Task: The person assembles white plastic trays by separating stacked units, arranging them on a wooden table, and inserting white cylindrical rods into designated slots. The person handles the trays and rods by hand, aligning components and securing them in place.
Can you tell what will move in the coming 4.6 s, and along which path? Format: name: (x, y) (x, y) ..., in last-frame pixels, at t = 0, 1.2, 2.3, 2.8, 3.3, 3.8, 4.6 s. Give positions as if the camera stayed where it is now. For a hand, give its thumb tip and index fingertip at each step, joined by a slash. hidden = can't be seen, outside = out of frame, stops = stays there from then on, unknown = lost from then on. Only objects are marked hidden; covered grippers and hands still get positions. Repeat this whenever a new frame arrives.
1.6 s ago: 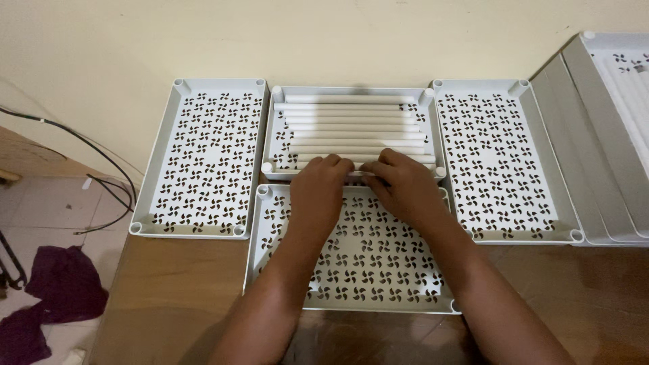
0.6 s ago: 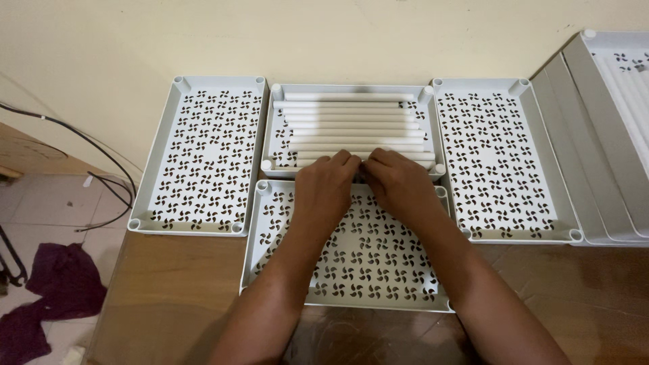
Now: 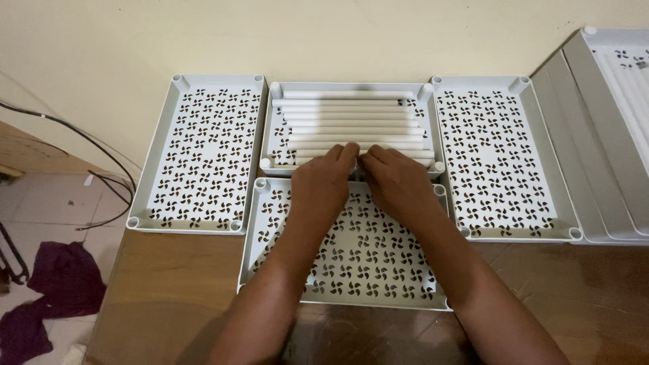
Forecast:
small white plastic hook clip: hidden (319, 254) (294, 304) (293, 309) (294, 311) stops
small white plastic hook clip: hidden (379, 230) (393, 311) (390, 317) (387, 318) (394, 315) (394, 315)
small white plastic hook clip: hidden hidden (359, 188) (359, 188) (359, 188) (359, 188) (363, 175)
left hand: (343, 165)/(351, 153) (319, 252)/(324, 243) (288, 296)/(288, 289) (290, 300)/(292, 295) (299, 312)/(294, 291) (325, 264)/(321, 247) (330, 166)/(337, 167)
right hand: (366, 170)/(363, 161) (378, 230)/(378, 223) (396, 316)/(403, 309) (394, 319)/(400, 315) (392, 323)/(396, 313) (398, 250)/(397, 247) (367, 174)/(364, 168)

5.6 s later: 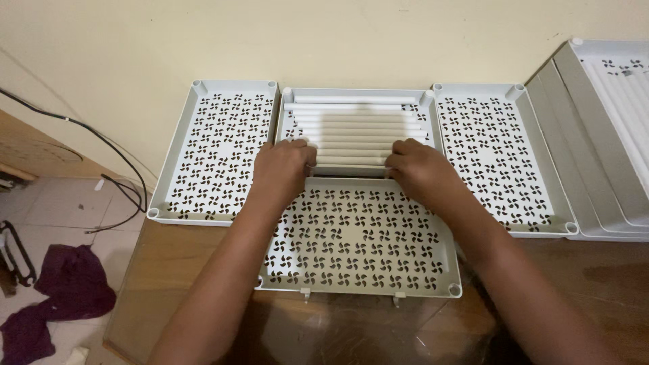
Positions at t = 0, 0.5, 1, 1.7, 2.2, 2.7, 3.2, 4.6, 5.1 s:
white cylindrical rod: (354, 99) (354, 99) (354, 99) (354, 99) (354, 99) (354, 99) (355, 97) (477, 106) (487, 121)
left hand: (303, 167)/(309, 167) (304, 166)/(310, 167) (286, 176)/(312, 164) (248, 146)/(295, 144) (307, 168)/(313, 164) (308, 178)/(313, 161) (308, 178)/(313, 160) (408, 236)/(411, 202) (400, 245)/(408, 210)
right hand: (389, 172)/(390, 169) (403, 172)/(401, 169) (401, 170)/(395, 163) (452, 156)/(430, 146) (433, 181)/(413, 174) (415, 138)/(414, 127) (409, 105)/(403, 96) (436, 150)/(439, 155) (471, 128)/(459, 135)

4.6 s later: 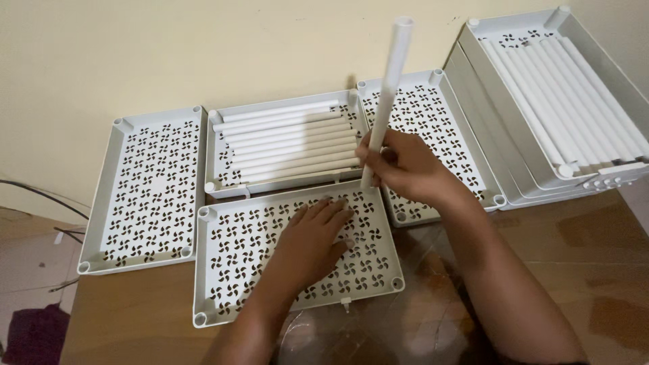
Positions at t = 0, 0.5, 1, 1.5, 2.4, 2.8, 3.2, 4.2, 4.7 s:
white cylindrical rod: (386, 104) (391, 119) (402, 127) (409, 124) (413, 123) (395, 121) (391, 129) (393, 130) (395, 135)
right hand: (357, 154)/(365, 157) (381, 128)/(374, 136) (389, 127)/(389, 146) (398, 122)/(396, 146) (404, 121)/(402, 151) (383, 124)/(387, 152) (370, 127)/(375, 160) (372, 128)/(369, 147) (377, 123)/(376, 157)

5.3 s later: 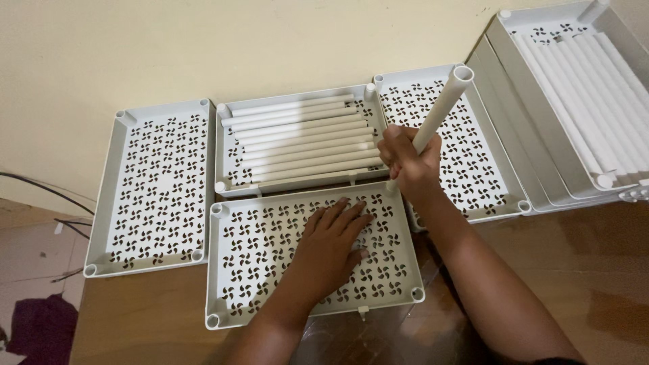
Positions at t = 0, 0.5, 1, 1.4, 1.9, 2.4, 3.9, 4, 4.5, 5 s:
left hand: (368, 253)/(370, 214) (369, 253)/(370, 215) (369, 255)/(369, 216) (369, 254)/(370, 215) (367, 252)/(370, 215) (368, 252)/(369, 214) (363, 223)/(347, 178) (357, 210)/(329, 170) (364, 241)/(362, 199) (366, 243)/(364, 199)

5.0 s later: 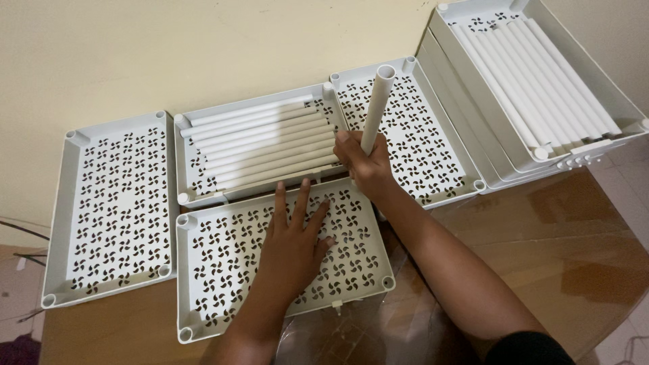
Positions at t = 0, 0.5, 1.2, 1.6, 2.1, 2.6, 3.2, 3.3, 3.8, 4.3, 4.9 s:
left hand: (336, 241)/(330, 198) (303, 202)/(276, 164) (289, 214)/(271, 172) (304, 280)/(294, 239) (286, 265)/(269, 231) (281, 266)/(260, 235) (245, 230)/(214, 195) (245, 226)/(215, 188) (243, 228)/(214, 189) (244, 229)/(215, 189) (270, 250)/(259, 201)
right hand: (342, 132)/(355, 165) (342, 133)/(357, 164) (339, 135)/(355, 165) (339, 134)/(355, 164) (341, 133)/(356, 162) (341, 135)/(356, 165) (340, 135)/(354, 166) (339, 135)/(354, 165) (339, 136)/(355, 166) (343, 140)/(343, 157) (350, 134)/(356, 164)

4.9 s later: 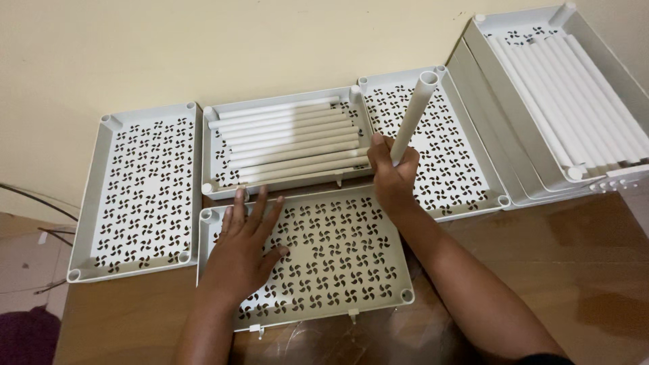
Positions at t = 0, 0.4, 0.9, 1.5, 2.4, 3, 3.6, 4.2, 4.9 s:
left hand: (289, 247)/(282, 197) (288, 246)/(280, 200) (291, 253)/(301, 222) (318, 252)/(320, 210) stops
right hand: (377, 137)/(381, 167) (372, 142)/(384, 171) (374, 137)/(373, 162) (378, 136)/(384, 166) (377, 137)/(383, 167) (459, 132)/(407, 125) (405, 125)/(396, 155) (378, 139)/(390, 166) (371, 144)/(386, 171)

